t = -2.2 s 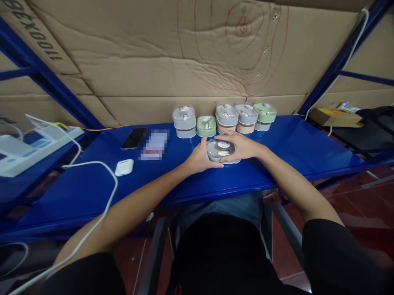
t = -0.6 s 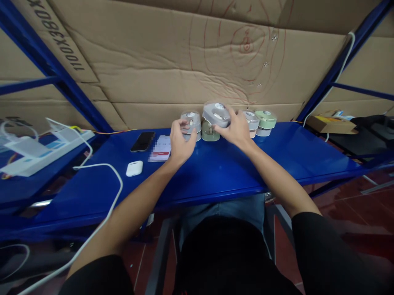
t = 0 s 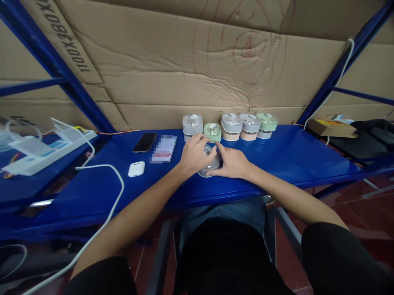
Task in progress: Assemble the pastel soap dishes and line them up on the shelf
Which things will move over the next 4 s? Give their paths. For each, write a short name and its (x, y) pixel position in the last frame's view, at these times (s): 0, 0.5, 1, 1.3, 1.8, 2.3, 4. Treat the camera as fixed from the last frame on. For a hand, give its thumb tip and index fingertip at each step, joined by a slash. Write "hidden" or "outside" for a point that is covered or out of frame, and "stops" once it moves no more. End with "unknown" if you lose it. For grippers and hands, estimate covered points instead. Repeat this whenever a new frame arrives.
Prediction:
grey soap dish with clear lid: (209, 162) (198, 163) (182, 153) (186, 158) stops
green soap dish: (212, 133) (211, 133) (227, 154) (233, 162) (236, 164) stops
clear soap dish lid: (212, 129) (211, 129) (227, 149) (233, 157) (252, 139) (249, 139) hidden
left hand: (213, 147)/(212, 144) (211, 161)/(212, 159) (211, 158)/(215, 152) (233, 176)/(225, 140) (233, 179)/(234, 156) (232, 175)/(236, 164) (232, 175)/(231, 159)
right hand: (206, 173)/(212, 146) (209, 142)/(207, 131) (218, 156)/(223, 141) (236, 175)/(221, 146) (248, 151)/(243, 137) (243, 151)/(244, 135) unknown

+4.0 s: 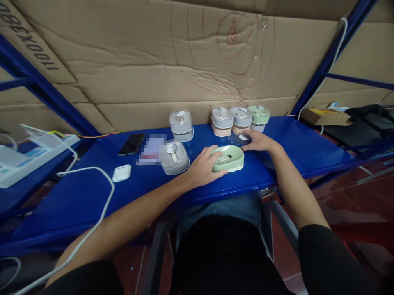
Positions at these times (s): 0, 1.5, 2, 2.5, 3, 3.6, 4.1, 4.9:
grey soap dish with clear lid: (174, 157) (174, 157) (175, 155) (177, 163) (181, 159) (201, 114) (201, 116) (204, 119)
green soap dish: (227, 157) (220, 157) (217, 150) (203, 139) (201, 130) (209, 134) stops
clear soap dish lid: hidden (222, 152) (219, 146) (204, 135) (201, 125) hidden hidden hidden
left hand: (225, 172)/(223, 156) (223, 168)/(213, 137) (184, 165)/(172, 148) (193, 174)/(175, 156) (190, 171)/(184, 152) (208, 128)/(199, 108) (213, 125)/(203, 110) (194, 113)/(178, 112)

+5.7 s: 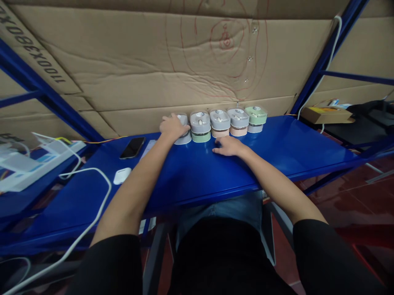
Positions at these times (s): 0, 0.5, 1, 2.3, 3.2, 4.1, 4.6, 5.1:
grey soap dish: (182, 125) (191, 132) (203, 160) (202, 150) (201, 151) (212, 160) (211, 158) (210, 155)
clear soap dish lid: (182, 120) (189, 127) (202, 156) (233, 143) (234, 144) (221, 145) (211, 154) (210, 151)
left hand: (189, 127)/(173, 118) (191, 144)/(183, 119) (203, 174)/(205, 144) (202, 160)/(201, 156) (203, 162)/(202, 152) (210, 173)/(205, 141) (213, 173)/(203, 140) (192, 144)/(190, 129)
right hand: (212, 151)/(215, 144) (214, 133)/(213, 136) (207, 174)/(194, 144) (232, 154)/(231, 139) (234, 156)/(231, 139) (221, 157)/(216, 139) (211, 169)/(205, 146) (211, 169)/(207, 139)

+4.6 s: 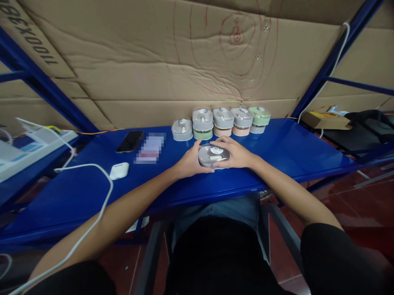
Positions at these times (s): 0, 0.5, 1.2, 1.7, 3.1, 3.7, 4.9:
grey soap dish: (214, 157) (213, 154) (213, 156) (230, 143) stops
clear soap dish lid: (214, 152) (213, 149) (213, 152) (230, 139) (232, 139) (232, 139) hidden
grey soap dish: (182, 130) (183, 130) (175, 145) (187, 154) (206, 145) (187, 145) (212, 160)
clear soap dish lid: (182, 126) (183, 125) (175, 140) (187, 150) (245, 124) (242, 126) (229, 139)
left hand: (214, 172)/(204, 138) (194, 141)/(192, 126) (188, 148)/(174, 132) (186, 166)/(193, 140) (203, 156)/(206, 154) (189, 153)/(186, 148) (210, 176)/(207, 141)
right hand: (213, 168)/(207, 144) (213, 168)/(210, 137) (217, 170)/(211, 142) (232, 154)/(227, 134) (239, 129)/(238, 112) (234, 134)/(236, 117) (223, 153)/(222, 129)

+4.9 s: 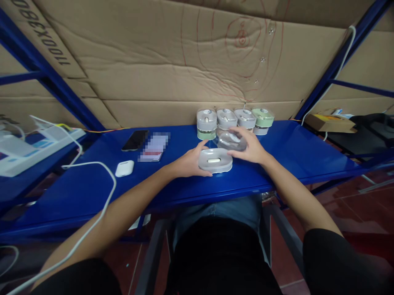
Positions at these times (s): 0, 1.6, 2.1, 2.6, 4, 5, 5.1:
grey soap dish: (229, 143) (231, 142) (227, 145) (217, 150) (185, 122) stops
clear soap dish lid: hidden (231, 138) (228, 141) (217, 145) (185, 116) stops
grey soap dish: (215, 160) (191, 150) (206, 158) (216, 165) (190, 136) stops
clear soap dish lid: (232, 140) (189, 146) (203, 154) hidden hidden hidden hidden
left hand: (213, 177)/(211, 141) (192, 160)/(182, 146) (202, 170)/(204, 145) (215, 169)/(205, 133) (193, 131)/(173, 122) (193, 133)/(179, 125) (192, 133)/(178, 124)
right hand: (226, 153)/(226, 129) (228, 152)/(231, 133) (226, 162)/(224, 132) (218, 167)/(216, 130) (273, 112)/(273, 115) (267, 115)/(270, 114) (260, 119)/(274, 112)

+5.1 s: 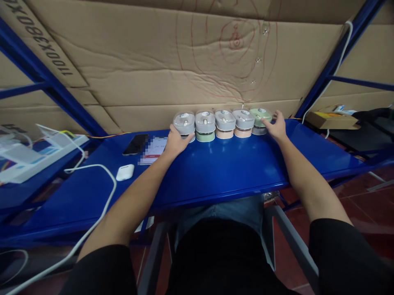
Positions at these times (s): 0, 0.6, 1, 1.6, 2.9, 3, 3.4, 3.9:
green soap dish: (260, 118) (262, 117) (273, 108) (223, 150) (220, 156) (220, 156) (220, 155) (231, 143)
clear soap dish lid: (260, 113) (262, 113) (275, 103) (220, 144) (196, 145) stops
left hand: (192, 135)/(177, 127) (194, 135)/(175, 123) (191, 128)/(169, 112) (218, 157)/(216, 134) (201, 154)/(192, 151) stops
right hand: (259, 119)/(273, 111) (256, 123)/(267, 111) (268, 113)/(280, 104) (235, 156)/(222, 137) (227, 170)/(219, 158) (226, 170)/(218, 158) (226, 169)/(218, 159) (235, 149)/(228, 141)

